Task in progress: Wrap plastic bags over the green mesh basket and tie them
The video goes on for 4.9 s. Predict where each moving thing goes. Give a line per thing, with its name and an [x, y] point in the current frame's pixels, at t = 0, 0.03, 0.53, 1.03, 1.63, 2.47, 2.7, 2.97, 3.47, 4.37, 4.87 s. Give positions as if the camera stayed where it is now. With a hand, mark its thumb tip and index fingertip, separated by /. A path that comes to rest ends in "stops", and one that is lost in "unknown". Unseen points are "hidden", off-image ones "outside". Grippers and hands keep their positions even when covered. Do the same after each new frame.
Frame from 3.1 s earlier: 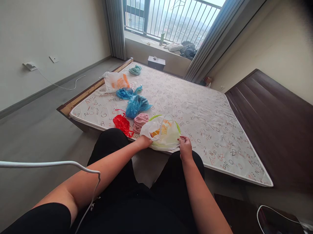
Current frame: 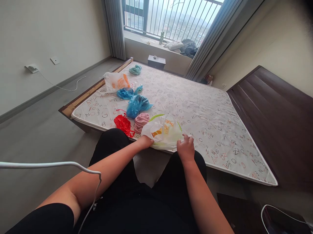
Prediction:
white plastic bag with orange print: [163, 132] [163, 132] [163, 130] [162, 131] [161, 134] [160, 132] [157, 132] [156, 134] [158, 135] stops
green mesh basket: [165, 131] [165, 131] [165, 132] [164, 132] [165, 134] [164, 132] [161, 132] [159, 135] [162, 135] stops
right hand: [180, 140]/[181, 135] [180, 140]/[183, 135] [164, 146]/[161, 140] [162, 152]/[159, 151] [174, 143]/[171, 143] [174, 143]/[175, 132] [173, 142]/[172, 131] [172, 142]/[171, 131] [175, 141]/[176, 131] [174, 139]/[176, 132] [174, 138]/[176, 131]

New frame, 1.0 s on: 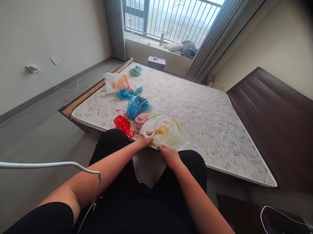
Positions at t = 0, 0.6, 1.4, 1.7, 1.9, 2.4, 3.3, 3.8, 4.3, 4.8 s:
white plastic bag with orange print: [162, 132] [161, 135] [160, 133] [157, 132] [156, 134] [158, 135] stops
green mesh basket: [164, 133] [165, 135] [164, 132] [161, 133] [159, 135] [162, 135] stops
left hand: [155, 139]/[155, 135] [154, 138]/[152, 138] [152, 133]/[150, 128] [148, 127]/[144, 123] unknown
right hand: [162, 152]/[159, 152] [174, 144]/[171, 143] [173, 143]/[175, 132] [173, 142]/[172, 132] [172, 142]/[171, 132] [175, 142]/[175, 132] [173, 139]/[176, 132] stops

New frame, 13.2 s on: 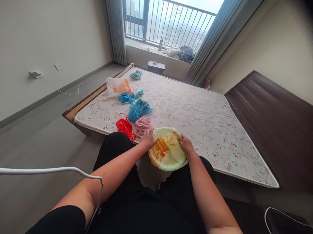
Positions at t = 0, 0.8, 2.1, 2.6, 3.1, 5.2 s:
white plastic bag with orange print: [168, 149] [163, 152] [157, 156] [154, 151] [154, 154] [154, 154]
green mesh basket: [168, 150] [164, 153] [157, 156] [154, 151] [154, 154] [154, 154]
right hand: [178, 139]/[177, 136] [174, 140]/[175, 136] [167, 142]/[166, 139] [167, 140]/[166, 137] [165, 141]/[164, 137] [165, 141]/[164, 138]

